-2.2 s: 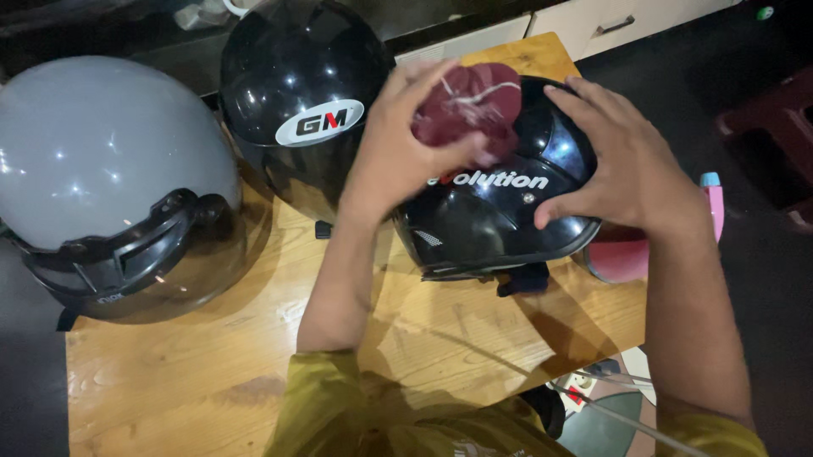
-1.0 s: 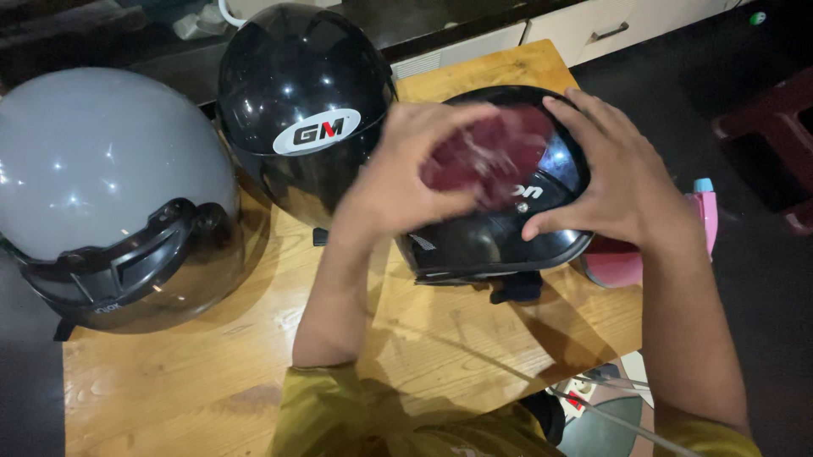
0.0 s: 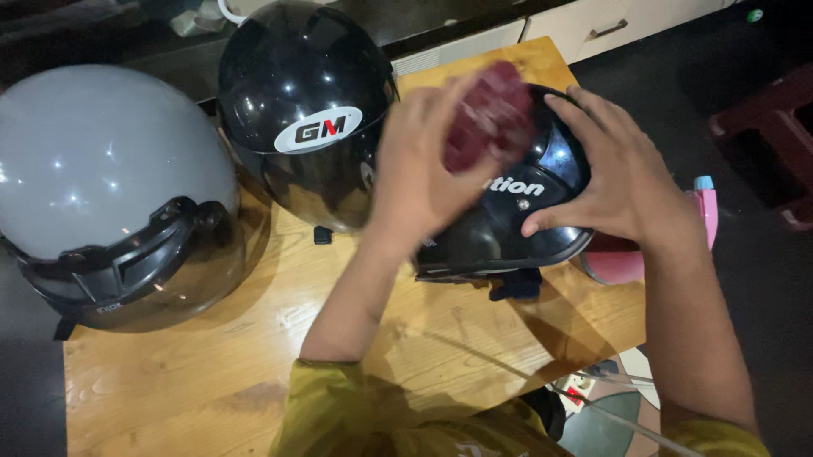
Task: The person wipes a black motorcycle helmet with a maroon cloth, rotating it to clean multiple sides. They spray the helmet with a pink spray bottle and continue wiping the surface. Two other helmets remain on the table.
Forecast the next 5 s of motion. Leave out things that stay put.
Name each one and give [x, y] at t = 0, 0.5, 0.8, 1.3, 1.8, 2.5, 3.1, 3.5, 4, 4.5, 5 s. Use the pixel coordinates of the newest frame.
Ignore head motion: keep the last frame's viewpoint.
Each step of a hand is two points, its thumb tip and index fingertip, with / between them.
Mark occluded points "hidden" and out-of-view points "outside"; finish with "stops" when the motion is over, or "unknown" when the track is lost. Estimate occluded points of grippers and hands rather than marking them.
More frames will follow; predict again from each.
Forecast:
maroon cloth: [489, 118] [525, 148] [459, 98] [484, 107] [505, 134] [482, 113] [510, 139] [501, 127] [533, 148] [544, 161] [535, 160]
left hand: [494, 157]/[475, 66] [502, 195]/[499, 118] [475, 130]/[448, 60] [488, 142]/[455, 66] [507, 174]/[492, 89] [492, 152]/[478, 66] [499, 190]/[488, 103] [497, 173]/[499, 86] [501, 200]/[512, 137] [517, 207]/[532, 131] [503, 215]/[528, 141]
right hand: [528, 239]/[559, 98] [528, 235]/[560, 99] [527, 236]/[558, 96] [527, 231]/[560, 96] [527, 235]/[559, 97] [528, 239]/[559, 99] [528, 235]/[558, 98] [528, 233]/[560, 100] [529, 234]/[563, 99] [525, 234]/[546, 112] [527, 230]/[558, 107]

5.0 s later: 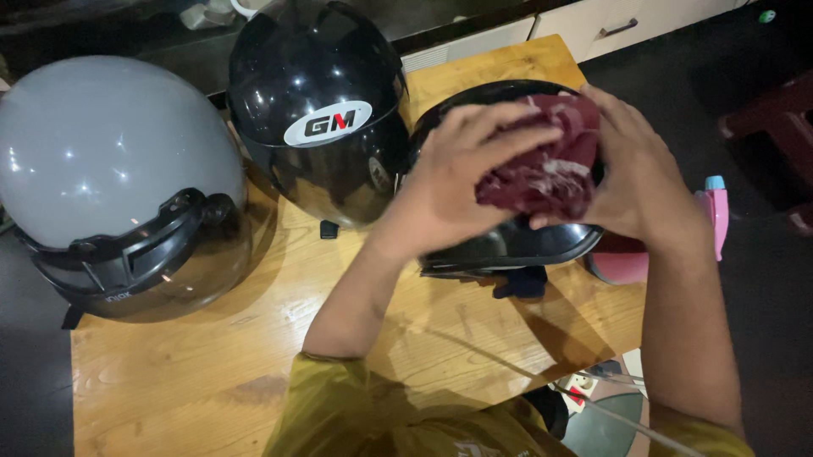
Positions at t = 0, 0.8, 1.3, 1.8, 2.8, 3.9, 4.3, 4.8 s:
maroon cloth: [544, 159] [508, 124] [533, 184] [509, 148] [478, 111] [550, 182] [543, 138] [522, 127]
left hand: [511, 213]/[538, 138] [475, 175]/[504, 110] [492, 230]/[533, 170] [492, 194]/[517, 125] [494, 142]/[463, 73] [511, 227]/[540, 165] [519, 188]/[559, 153] [516, 201]/[523, 171]
right hand: [534, 229]/[567, 105] [533, 229]/[569, 94] [541, 221]/[565, 93] [533, 233]/[567, 96] [534, 230]/[570, 95] [540, 212]/[564, 90] [532, 227]/[562, 96] [532, 227]/[566, 95]

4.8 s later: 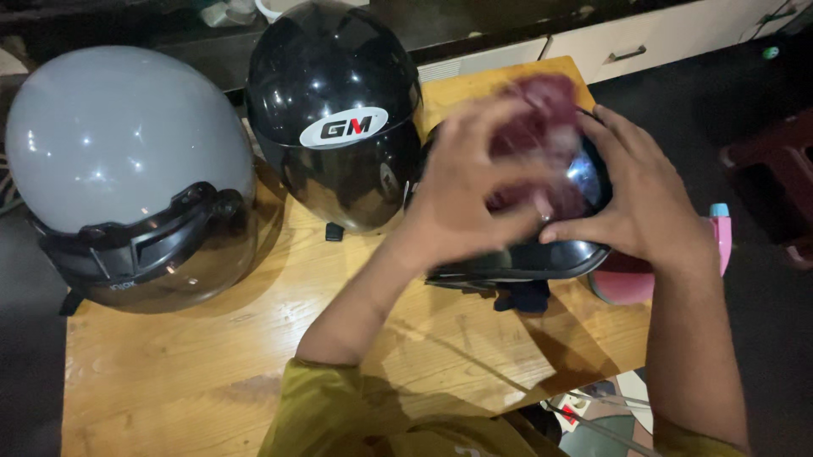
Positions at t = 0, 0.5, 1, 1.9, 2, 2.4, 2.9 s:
maroon cloth: [539, 143] [559, 174] [550, 194] [522, 175] [529, 209] [545, 206] [540, 206]
left hand: [529, 215]/[537, 186] [534, 199]/[554, 139] [515, 226]/[539, 161] [475, 200]/[518, 158] [482, 217]/[524, 188] [510, 229]/[518, 190] [545, 217]/[517, 178]

